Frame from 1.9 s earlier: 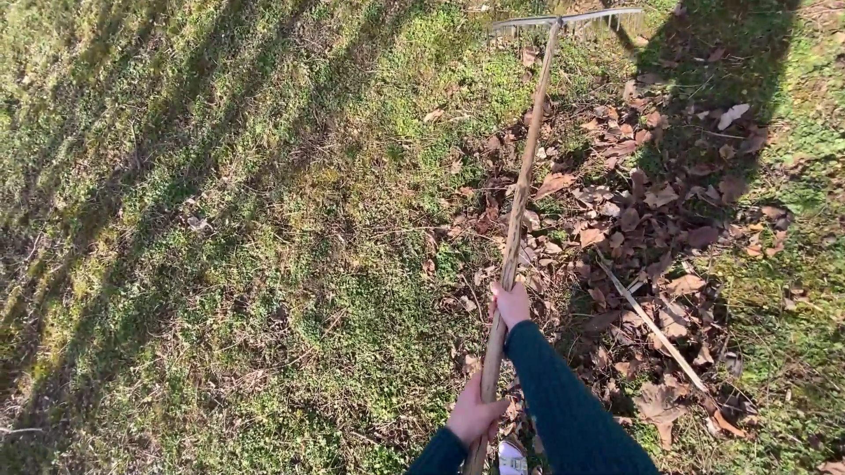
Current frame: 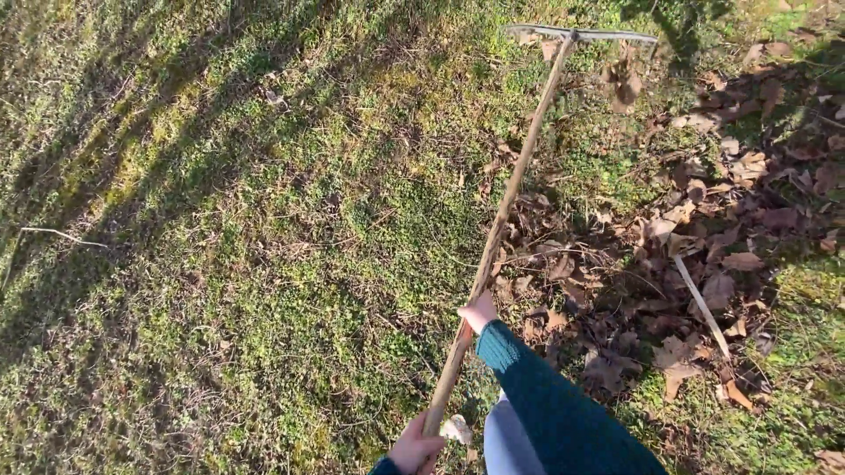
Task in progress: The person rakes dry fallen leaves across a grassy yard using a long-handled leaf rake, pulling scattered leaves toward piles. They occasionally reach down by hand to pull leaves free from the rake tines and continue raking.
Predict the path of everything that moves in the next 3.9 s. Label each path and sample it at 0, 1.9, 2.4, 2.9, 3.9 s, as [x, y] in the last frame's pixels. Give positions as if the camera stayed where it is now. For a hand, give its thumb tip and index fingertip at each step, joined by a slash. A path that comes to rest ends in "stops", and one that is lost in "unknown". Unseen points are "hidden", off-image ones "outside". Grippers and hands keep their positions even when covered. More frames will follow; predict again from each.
long wooden-handled rake: [499, 231] [532, 317] [731, 189] [720, 215] [503, 401]
small pile of dry brown leaves: [654, 244] [654, 244] [654, 244] [757, 206] [657, 406]
left hand: [452, 448]/[427, 410] outside [678, 278]/[661, 276] [631, 337]/[619, 343] outside
right hand: [452, 316]/[475, 297] [470, 388]/[487, 370] [664, 229]/[716, 224] [656, 263]/[698, 253] [452, 404]/[453, 406]

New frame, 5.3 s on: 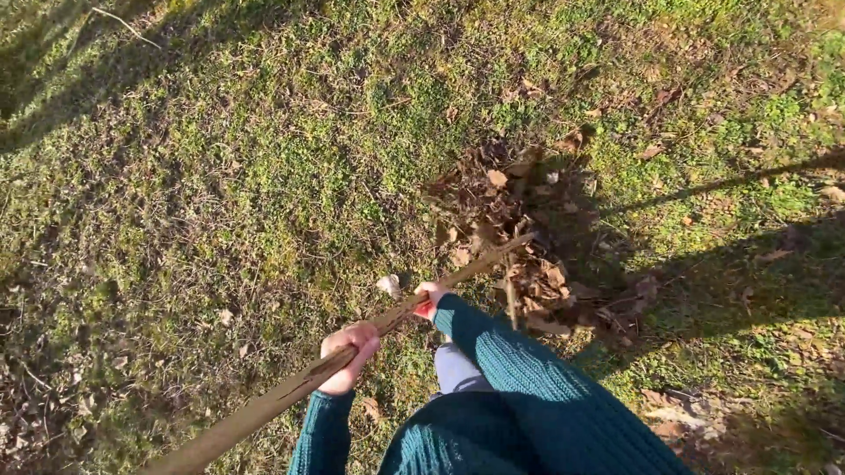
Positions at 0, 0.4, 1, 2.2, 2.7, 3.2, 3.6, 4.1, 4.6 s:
long wooden-handled rake: [416, 302] [394, 320] [570, 286] [359, 333] [244, 385] [384, 277] [427, 228] [350, 311] [257, 474]
small pile of dry brown leaves: [515, 237] [460, 279] [461, 243] [446, 259] [390, 269] [416, 230] [416, 230] [398, 236] [360, 319]
left hand: [375, 342]/[362, 359] [280, 388]/[292, 402] [500, 320]/[508, 311] [250, 380]/[233, 391] outside [290, 332]/[287, 348] [387, 279]/[385, 281] [292, 370]/[292, 373] outside
right hand: [415, 292]/[426, 293] [384, 304]/[388, 310] [602, 266]/[623, 278] [396, 305]/[399, 307] [272, 352]/[279, 356] [410, 253]/[422, 254] [418, 245]/[442, 234] [367, 297]/[378, 294] [288, 423]/[292, 427]

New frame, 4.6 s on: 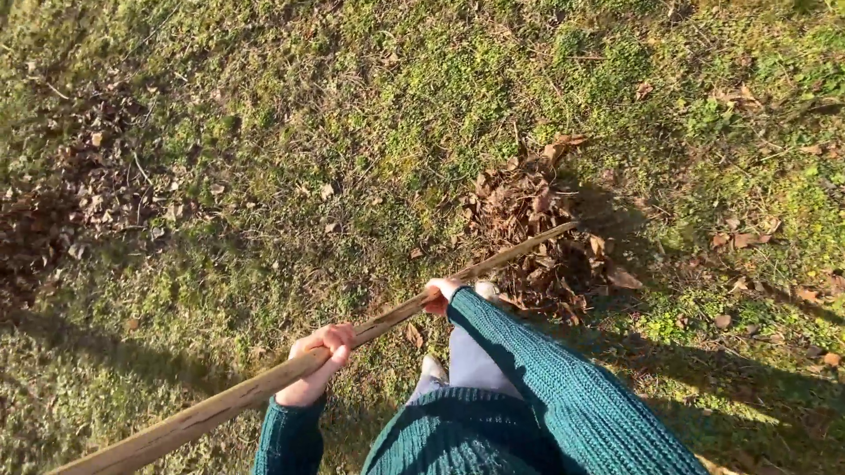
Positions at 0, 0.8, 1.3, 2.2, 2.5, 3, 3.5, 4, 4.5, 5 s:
long wooden-handled rake: [416, 305] [399, 317] [524, 306] [337, 311] [278, 303] [354, 284] [460, 231] [380, 295] [232, 379] [145, 417]
small pile of dry brown leaves: [531, 227] [466, 231] [466, 231] [462, 236] [422, 215] [395, 211] [395, 211] [395, 211] [355, 243] [309, 275]
left hand: [350, 350]/[342, 361] [304, 363]/[311, 377] [477, 310]/[467, 320] [230, 336]/[202, 357] [164, 367]/[134, 401] [242, 328]/[236, 352] [426, 269]/[423, 277] [327, 328]/[325, 335] [143, 432]/[142, 449] outside
right hand: [427, 285]/[428, 290] [425, 285]/[433, 291] [544, 287]/[555, 296] [355, 295]/[363, 300] [298, 284]/[297, 286] [365, 266]/[377, 272] [446, 238]/[475, 229] [394, 279]/[413, 272] [270, 349]/[281, 347] [189, 376]/[192, 382]

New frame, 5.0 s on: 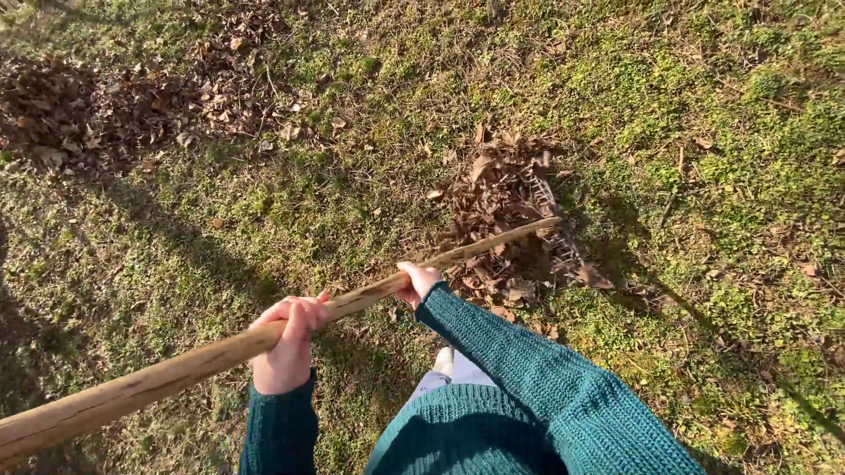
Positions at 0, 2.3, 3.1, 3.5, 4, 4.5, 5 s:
long wooden-handled rake: [389, 285] [410, 162] [570, 130] [561, 132] [542, 151] [534, 147] [578, 134]
small pile of dry brown leaves: [499, 214] [492, 157] [515, 130] stops
left hand: [308, 306]/[309, 331] [289, 137]/[297, 164] [521, 96]/[519, 110] [518, 93]/[519, 100] [513, 106]/[500, 118] [496, 114]/[478, 123] [565, 96]/[548, 105]
right hand: [398, 265]/[401, 273] [416, 170]/[415, 173] [603, 133]/[599, 146] [593, 142]/[594, 153] [577, 157]/[577, 166] [573, 150]/[575, 160] [609, 140]/[608, 151]

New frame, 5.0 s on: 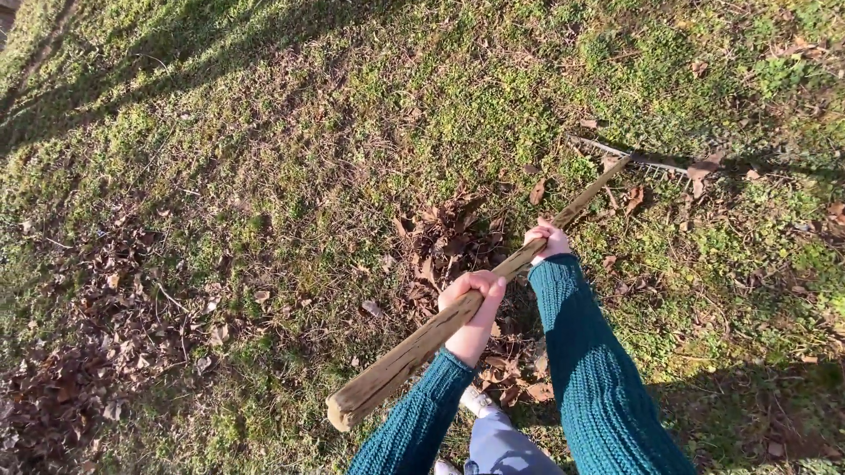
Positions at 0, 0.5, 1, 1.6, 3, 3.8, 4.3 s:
long wooden-handled rake: [522, 259] [501, 308] [410, 390] outside outside [301, 460] [354, 345]
small pile of dry brown leaves: [449, 253] [449, 253] [448, 300] [451, 337] [452, 329] [388, 292] [388, 292]
left hand: [504, 279]/[493, 299] [478, 357]/[471, 372] outside outside outside outside [307, 402]/[302, 425]
right hand: [539, 217]/[546, 229] [521, 259]/[521, 259] [434, 329]/[437, 316] [368, 414]/[377, 417] [338, 470]/[345, 470] [325, 398]/[326, 401] [375, 320]/[381, 317]

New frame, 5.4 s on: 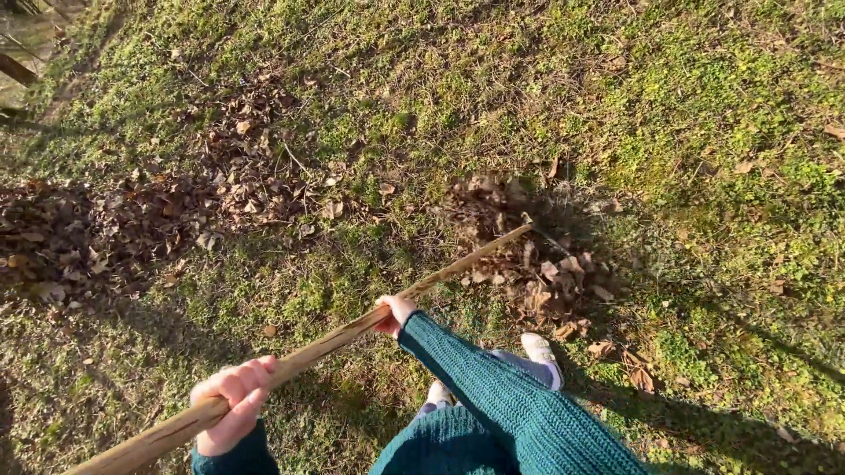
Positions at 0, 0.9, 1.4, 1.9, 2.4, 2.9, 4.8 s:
long wooden-handled rake: [370, 319] [509, 348] [471, 353] [369, 323] [336, 298] [485, 242] [281, 315]
small pile of dry brown leaves: [522, 251] [486, 260] [486, 260] [446, 243] [406, 189] [452, 229] [452, 229]
left hand: [261, 394]/[243, 413] [442, 346]/[425, 351] [435, 348]/[419, 360] [309, 349]/[290, 366] [242, 341]/[225, 363] [450, 239]/[439, 248] unknown
right hand: [377, 302]/[380, 305] [531, 329]/[535, 335] [500, 348]/[500, 345] [396, 304]/[401, 305] [347, 287]/[345, 292] [510, 234]/[518, 244] [309, 280]/[317, 284]

